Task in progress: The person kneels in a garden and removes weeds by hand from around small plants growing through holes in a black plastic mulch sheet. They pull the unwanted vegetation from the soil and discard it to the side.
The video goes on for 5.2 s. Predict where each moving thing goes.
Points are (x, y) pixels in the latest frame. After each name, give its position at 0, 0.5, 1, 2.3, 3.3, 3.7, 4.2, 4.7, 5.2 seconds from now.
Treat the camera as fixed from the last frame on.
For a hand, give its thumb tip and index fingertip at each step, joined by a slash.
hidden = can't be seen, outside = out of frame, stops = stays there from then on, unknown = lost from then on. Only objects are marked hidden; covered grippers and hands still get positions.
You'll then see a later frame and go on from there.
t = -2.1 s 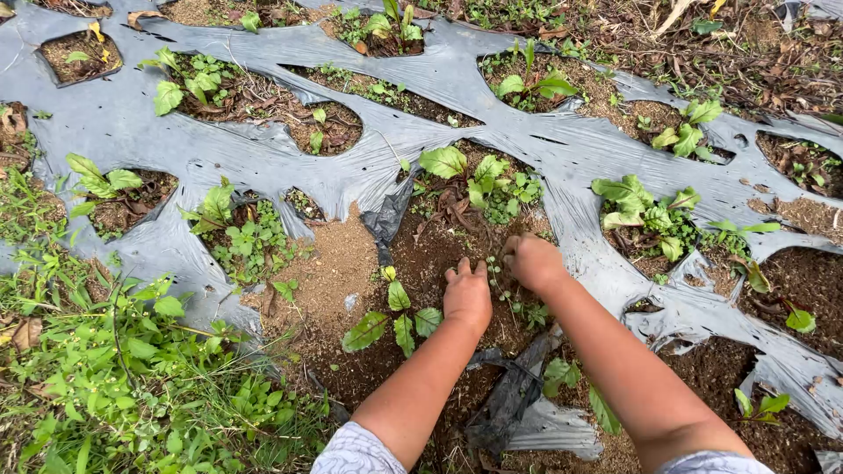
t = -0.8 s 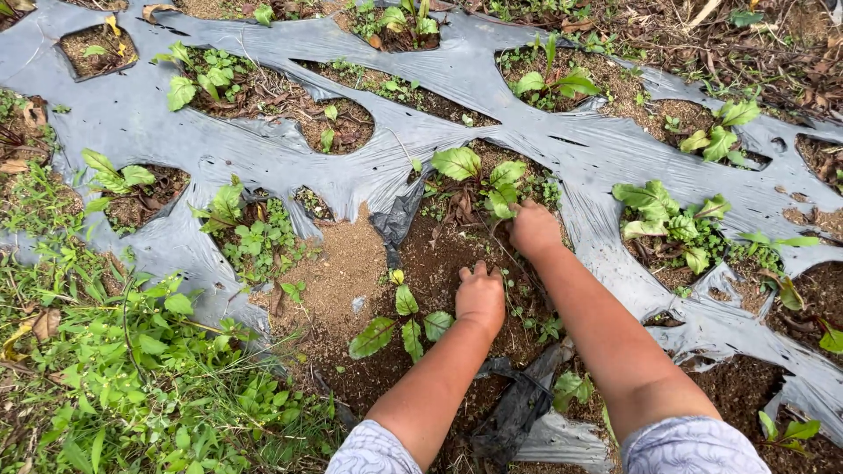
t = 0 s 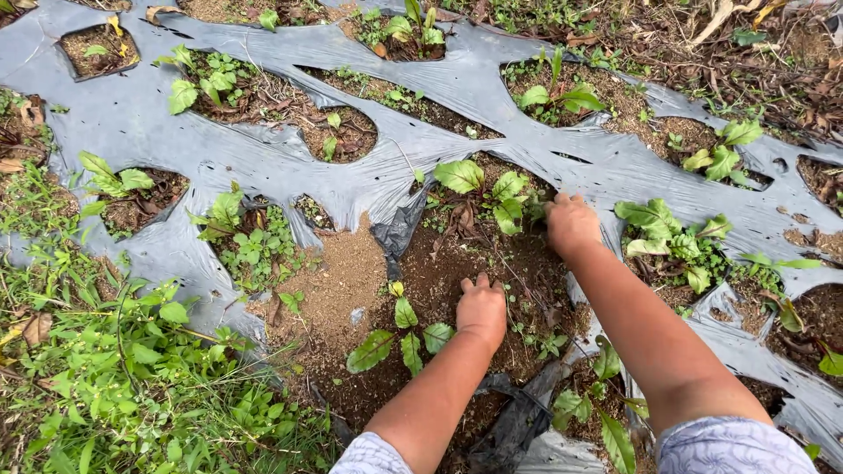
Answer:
clump of weeds and dead leaves: (543, 208) (535, 202) (527, 194) (501, 260) (510, 312) (518, 288) (485, 308) (462, 347) (462, 347)
thin dry twig: (514, 274) (514, 274) (514, 274) (498, 285) (478, 317) (505, 346) stops
left hand: (492, 306)/(497, 289) (492, 304)/(496, 289) (492, 303)/(495, 288) (494, 299)/(494, 301) (486, 327)/(489, 302) (532, 332)/(481, 288) (458, 316)/(444, 288) (438, 300)/(454, 245) (461, 317)/(461, 295)
right hand: (551, 220)/(551, 214) (529, 216)/(527, 203) (526, 207)/(521, 192) (496, 277)/(504, 255) (516, 333)/(516, 296) (560, 269)/(561, 256) (505, 296)/(529, 245) (526, 242)/(531, 217) (468, 259)/(482, 231)

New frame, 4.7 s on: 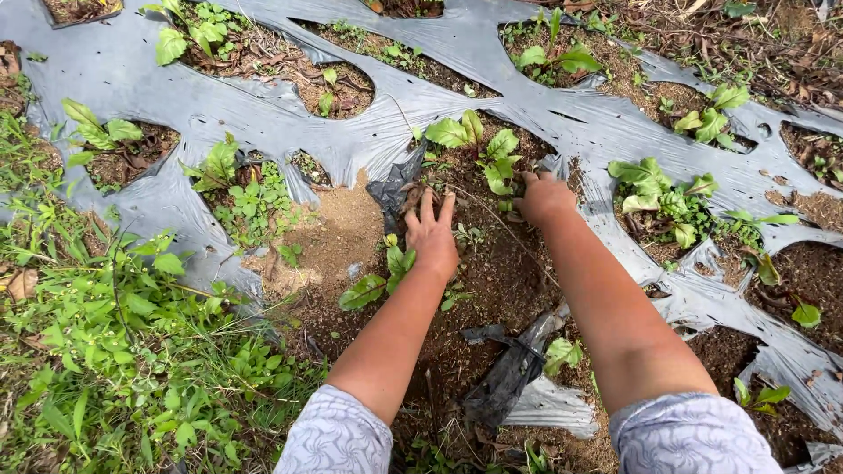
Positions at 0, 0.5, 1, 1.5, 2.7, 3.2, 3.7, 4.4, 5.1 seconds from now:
clump of weeds and dead leaves: (469, 234) (469, 234) (469, 234) (469, 234) hidden hidden (451, 302) (472, 333) (268, 417)
thin dry twig: (511, 234) (511, 234) (524, 275) hidden (491, 311) (491, 311) (465, 275) (487, 304) (315, 361)
left hand: (434, 252)/(450, 199) (454, 275)/(454, 253) (441, 240)/(465, 188) (487, 296)/(452, 243) (470, 327)/(449, 282) (485, 346)/(457, 282) (457, 313)/(443, 279) (469, 317)/(453, 273) (314, 368)/(321, 326)
right hand: (519, 201)/(524, 178) (464, 212)/(477, 186) (492, 233)/(494, 224) (470, 260)/(497, 211) (518, 262)/(521, 247) (509, 334)/(527, 265) (493, 269)/(479, 252) (517, 303)/(502, 269) (324, 372)/(323, 345)

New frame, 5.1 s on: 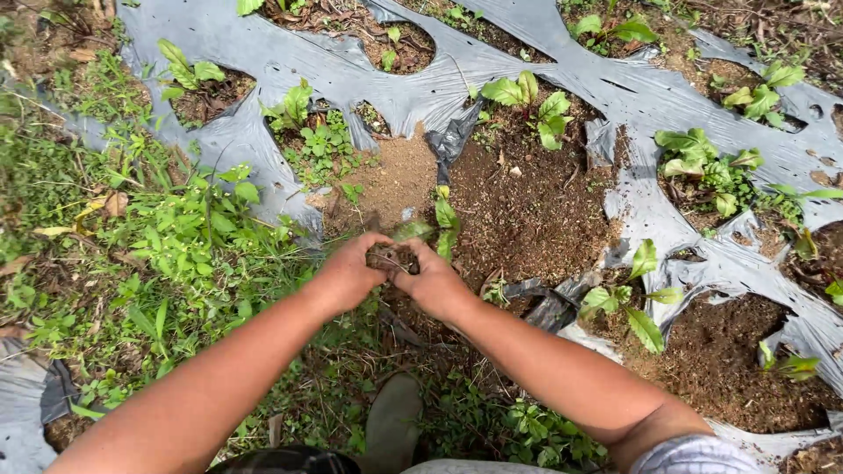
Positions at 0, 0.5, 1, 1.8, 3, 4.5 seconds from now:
clump of weeds and dead leaves: (391, 258) (247, 315) hidden hidden hidden hidden
small green weed sprig: (352, 194) (352, 194) (352, 194) (387, 187) (413, 162) (420, 160)
left hand: (382, 278)/(388, 245) (249, 360)/(194, 343) (356, 228)/(361, 213) (385, 197)/(392, 192) (397, 160)/(409, 147) (403, 161)/(415, 150)
right hand: (393, 279)/(391, 259) (302, 355)/(297, 305) (434, 337)/(422, 323) (430, 203)/(436, 189) (481, 143)/(498, 138) (523, 151)/(536, 148)

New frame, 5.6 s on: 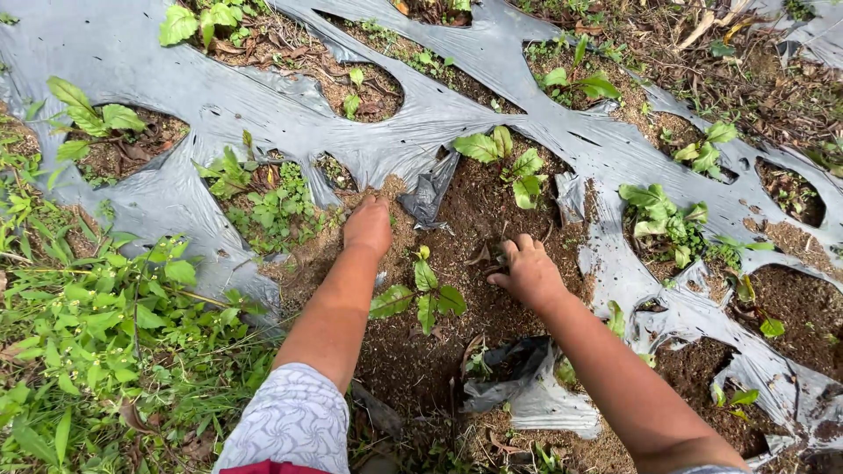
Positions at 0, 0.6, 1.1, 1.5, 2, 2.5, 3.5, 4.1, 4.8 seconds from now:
torn strip of black plastic: (507, 369) (508, 375) (529, 320) (584, 400) (584, 400) (584, 400) (584, 400) (519, 369) (500, 363)
small handful of weeds and debris: (498, 257) (563, 229) (535, 264) (519, 276) (535, 317) (531, 271) (529, 275) (524, 276) (555, 266)
left hand: (374, 227)/(381, 210) (484, 353)/(490, 360) (485, 275)/(484, 266) (496, 290)/(500, 258) (477, 294)/(481, 282) (472, 247)/(479, 232) (525, 288)/(527, 265) (506, 291)/(507, 259) (528, 286)/(537, 232)
right hand: (496, 279)/(505, 249) (560, 245)/(563, 230) (532, 287)/(541, 254) (513, 297)/(531, 257) (529, 347)/(528, 322) (529, 294)/(539, 269) (522, 344)/(529, 341) (520, 364)/(521, 364) (558, 273)/(556, 260)

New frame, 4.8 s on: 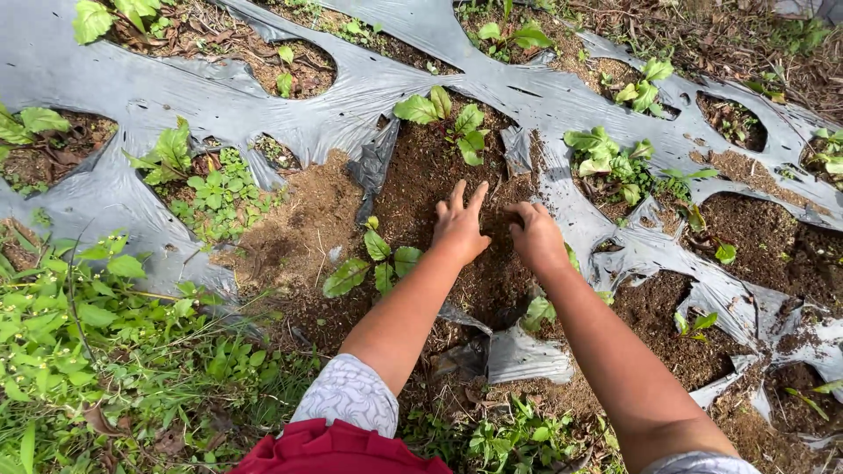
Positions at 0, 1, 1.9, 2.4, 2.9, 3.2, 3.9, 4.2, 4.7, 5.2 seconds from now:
torn strip of black plastic: (461, 316) (461, 316) (453, 275) (497, 326) (497, 326) (497, 326) (458, 322) (460, 320) (463, 318) (512, 248)
small handful of weeds and debris: (507, 217) (472, 227) hidden hidden hidden hidden hidden hidden hidden hidden
left hand: (481, 239)/(483, 185) (469, 241)/(468, 223) (341, 358)/(352, 349) (396, 321)/(411, 300) (449, 288)/(459, 273) (487, 287)/(503, 266) (529, 325)/(526, 306) (529, 321)/(527, 306) (527, 307)/(532, 284) (514, 294)/(515, 261)
right hand: (513, 225)/(510, 212) (467, 249)/(466, 222) (454, 326)/(445, 317) (444, 317)/(440, 279) (497, 255)/(501, 227) (625, 255)/(612, 243) (563, 290)/(567, 269) (538, 278)/(539, 278) (573, 305)/(567, 275) (538, 321)/(562, 297)

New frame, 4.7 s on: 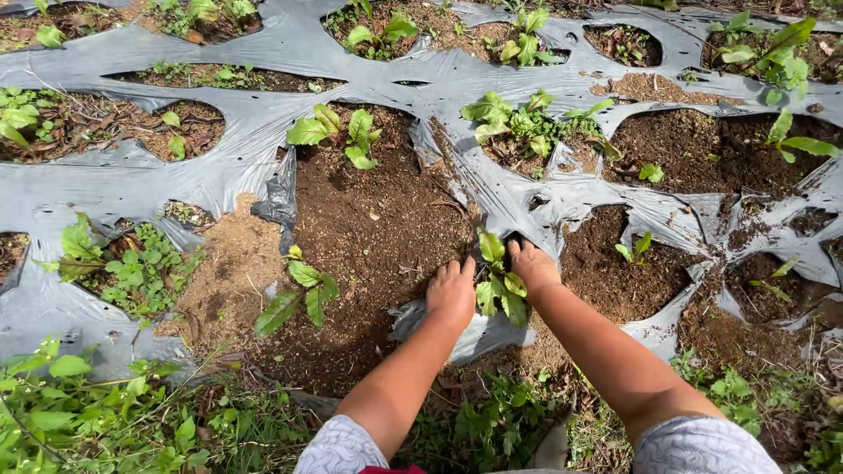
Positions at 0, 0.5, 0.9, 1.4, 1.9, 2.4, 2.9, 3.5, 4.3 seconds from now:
torn strip of black plastic: (411, 316) (432, 237) (407, 244) (394, 265) stops
left hand: (468, 288)/(468, 264) (445, 281)/(438, 249) (374, 291)/(370, 289) (327, 307)/(309, 289) (314, 299)/(308, 244) (343, 293)/(318, 293) (339, 289)/(307, 274) (355, 234)/(327, 205) (343, 204)/(337, 186)
right hand: (522, 269)/(511, 242) (488, 296)/(508, 265) (429, 245)/(416, 248) (341, 238)/(308, 208) (326, 247)/(304, 240) (376, 278)/(372, 265) (363, 297)/(349, 290) (390, 224)/(394, 201) (386, 147)/(377, 108)

